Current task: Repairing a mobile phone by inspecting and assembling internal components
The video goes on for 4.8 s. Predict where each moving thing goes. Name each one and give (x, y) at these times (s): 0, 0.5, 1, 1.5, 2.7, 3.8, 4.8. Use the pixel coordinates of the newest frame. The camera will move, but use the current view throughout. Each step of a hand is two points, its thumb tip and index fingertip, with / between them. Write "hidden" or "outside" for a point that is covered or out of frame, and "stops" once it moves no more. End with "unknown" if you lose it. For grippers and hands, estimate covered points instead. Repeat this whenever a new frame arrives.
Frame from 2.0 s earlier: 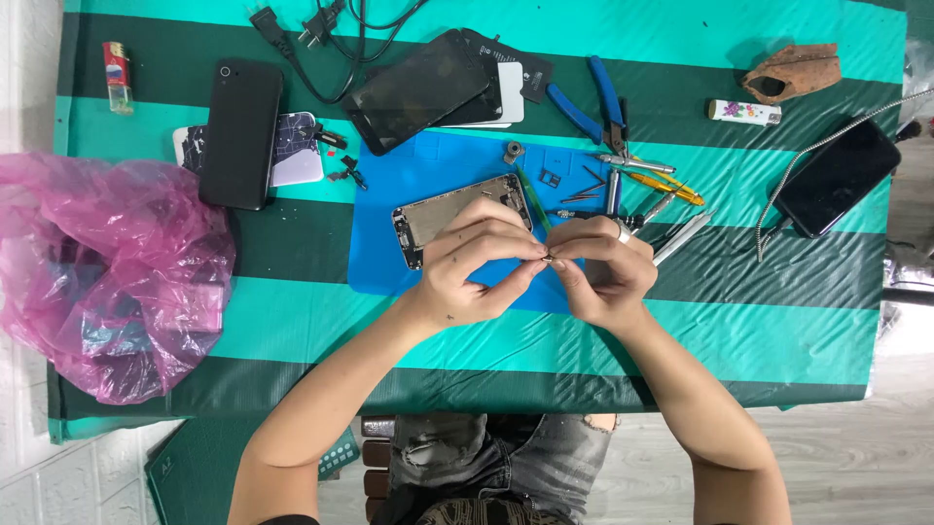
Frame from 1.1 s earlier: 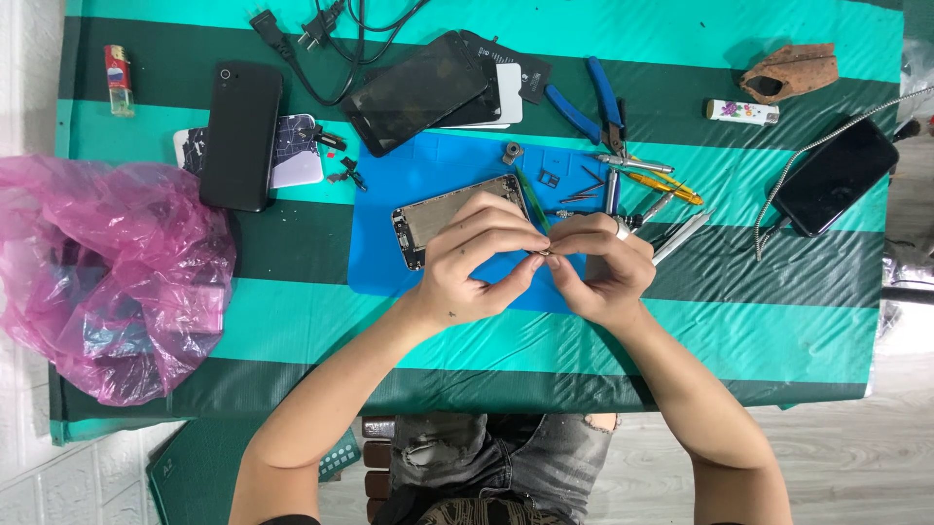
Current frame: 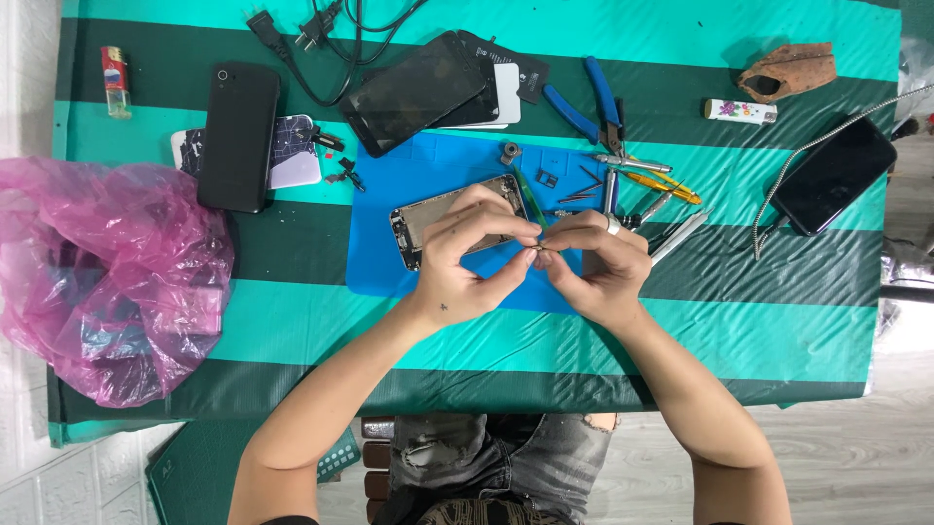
tiny black and metal phone component: (539, 248) (537, 225) (531, 225) (536, 223) (549, 223) (545, 242) (547, 241)
left hand: (533, 242)/(541, 233) (525, 226)/(536, 214) (527, 219)/(530, 205) (529, 221)/(531, 201) (545, 231)/(550, 217) (540, 240)/(545, 249) (543, 242)/(552, 243)
right hand: (541, 247)/(545, 246) (536, 242)/(547, 212) (530, 236)/(539, 220) (536, 238)/(541, 208) (544, 230)/(554, 230) (543, 247)/(548, 246) (547, 242)/(551, 245)

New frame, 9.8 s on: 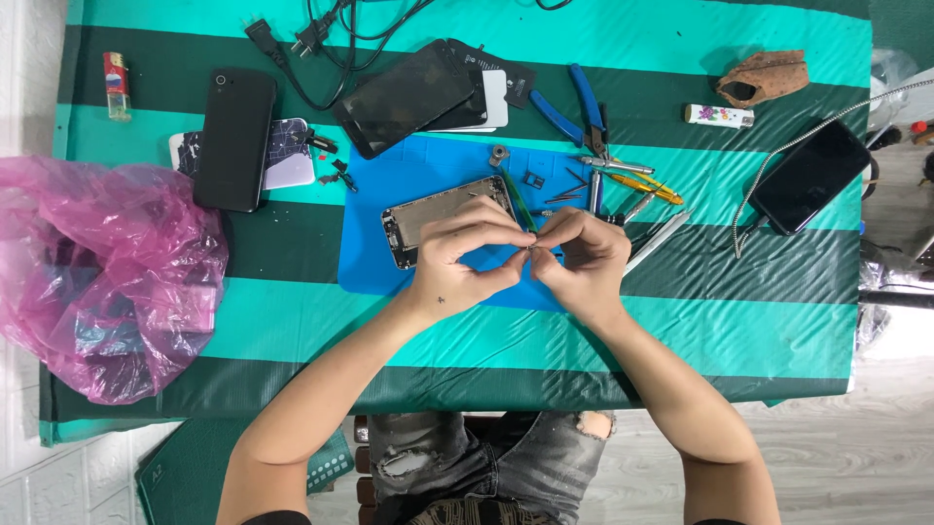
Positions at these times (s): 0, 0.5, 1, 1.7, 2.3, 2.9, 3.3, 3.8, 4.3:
left hand: (527, 244)/(538, 243) (530, 241)/(537, 241) (528, 241)/(537, 249) (516, 222)/(520, 217) (526, 226)/(531, 223) (524, 237)/(529, 243) (528, 244)/(531, 255) (527, 242)/(531, 244) (485, 209)/(495, 207)

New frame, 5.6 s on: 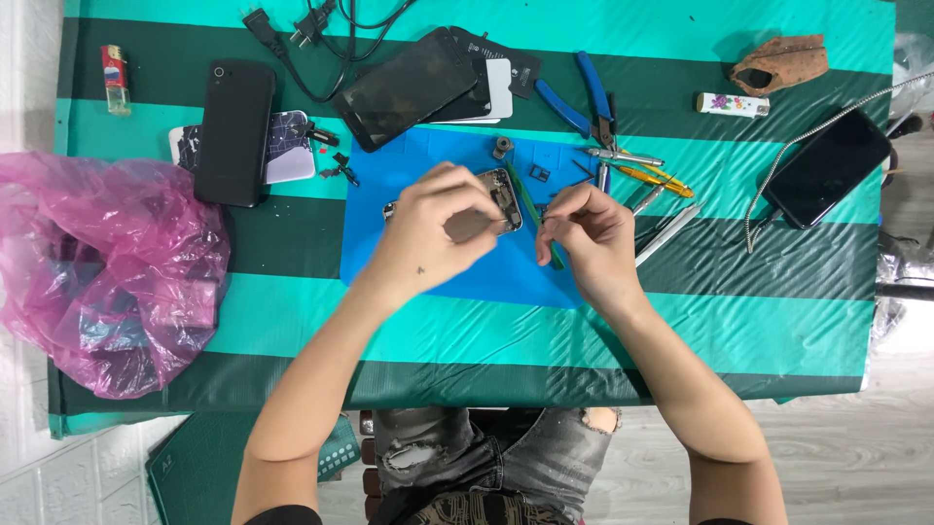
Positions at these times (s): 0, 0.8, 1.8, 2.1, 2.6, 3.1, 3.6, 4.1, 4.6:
tiny black and metal phone component: (543, 220) (529, 223) (514, 234) (516, 235) (514, 238) (527, 226) stops
left hand: (503, 218)/(504, 224) (492, 213)/(491, 217) (509, 237)/(501, 239) (513, 238)/(502, 242) (509, 243)/(504, 244) (514, 221)/(518, 235) stops
right hand: (547, 221)/(548, 222) (533, 225)/(533, 228) (518, 232)/(519, 237) (516, 232)/(518, 238) (517, 236)/(520, 244) (532, 229)/(537, 231) stops

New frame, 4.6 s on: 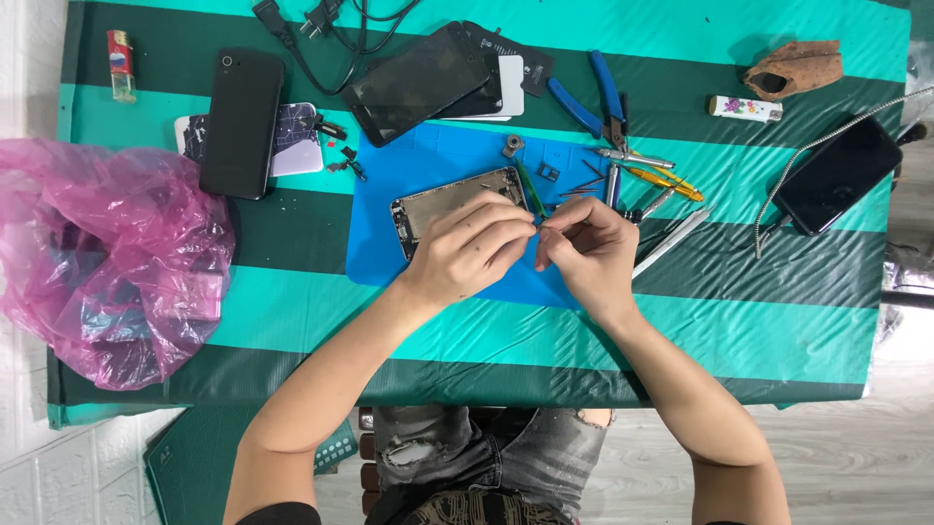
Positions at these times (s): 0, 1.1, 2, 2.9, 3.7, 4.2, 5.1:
tiny black and metal phone component: (539, 226) (538, 224) (537, 224) (541, 236) (543, 240) (543, 228) (548, 209)
left hand: (532, 220)/(536, 237) (531, 219)/(535, 237) (525, 216)/(537, 234) (534, 239)/(541, 248) (536, 241)/(536, 252) (535, 232)/(540, 244) (477, 223)/(471, 224)
right hand: (542, 228)/(543, 230) (540, 231)/(543, 230) (532, 231)/(535, 227) (536, 242)/(545, 241) (534, 247)/(544, 248) (548, 230)/(551, 231) (548, 217)/(552, 215)

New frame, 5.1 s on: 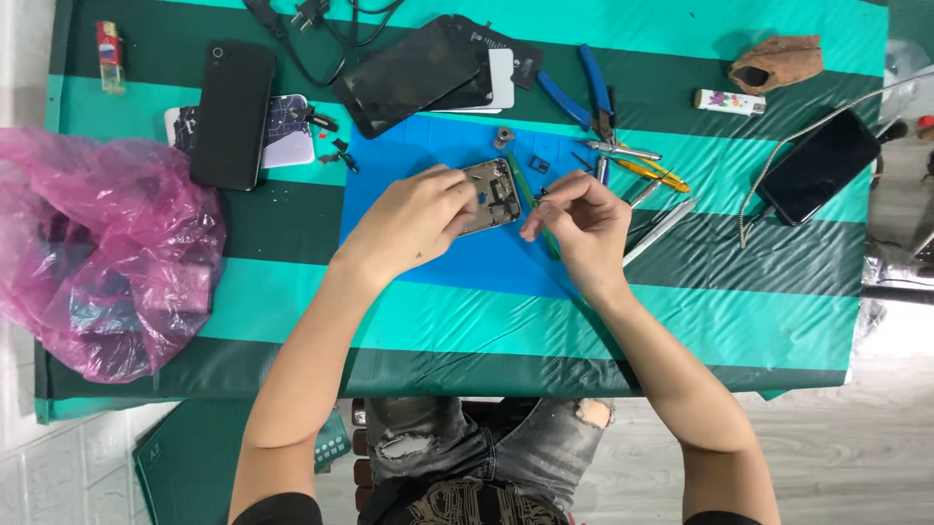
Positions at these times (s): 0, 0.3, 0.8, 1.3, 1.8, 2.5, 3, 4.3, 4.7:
tiny black and metal phone component: (539, 200) (542, 200) (540, 203) (535, 218) (539, 231) (537, 239) (536, 239) (537, 221) (536, 217)
left hand: (469, 214)/(463, 216) (525, 207)/(526, 205) (527, 209)/(532, 208) (527, 224)/(531, 214) (528, 246)/(527, 217) (524, 250)/(525, 220) (527, 251)/(529, 221) (528, 215)/(537, 223) (527, 211)/(535, 221)
right hand: (538, 208)/(542, 205) (548, 203)/(548, 203) (543, 211)/(543, 209) (536, 218)/(544, 217) (530, 235)/(541, 242) (534, 242)/(540, 251) (532, 242)/(539, 251) (533, 226)/(539, 228) (530, 224)/(535, 229)

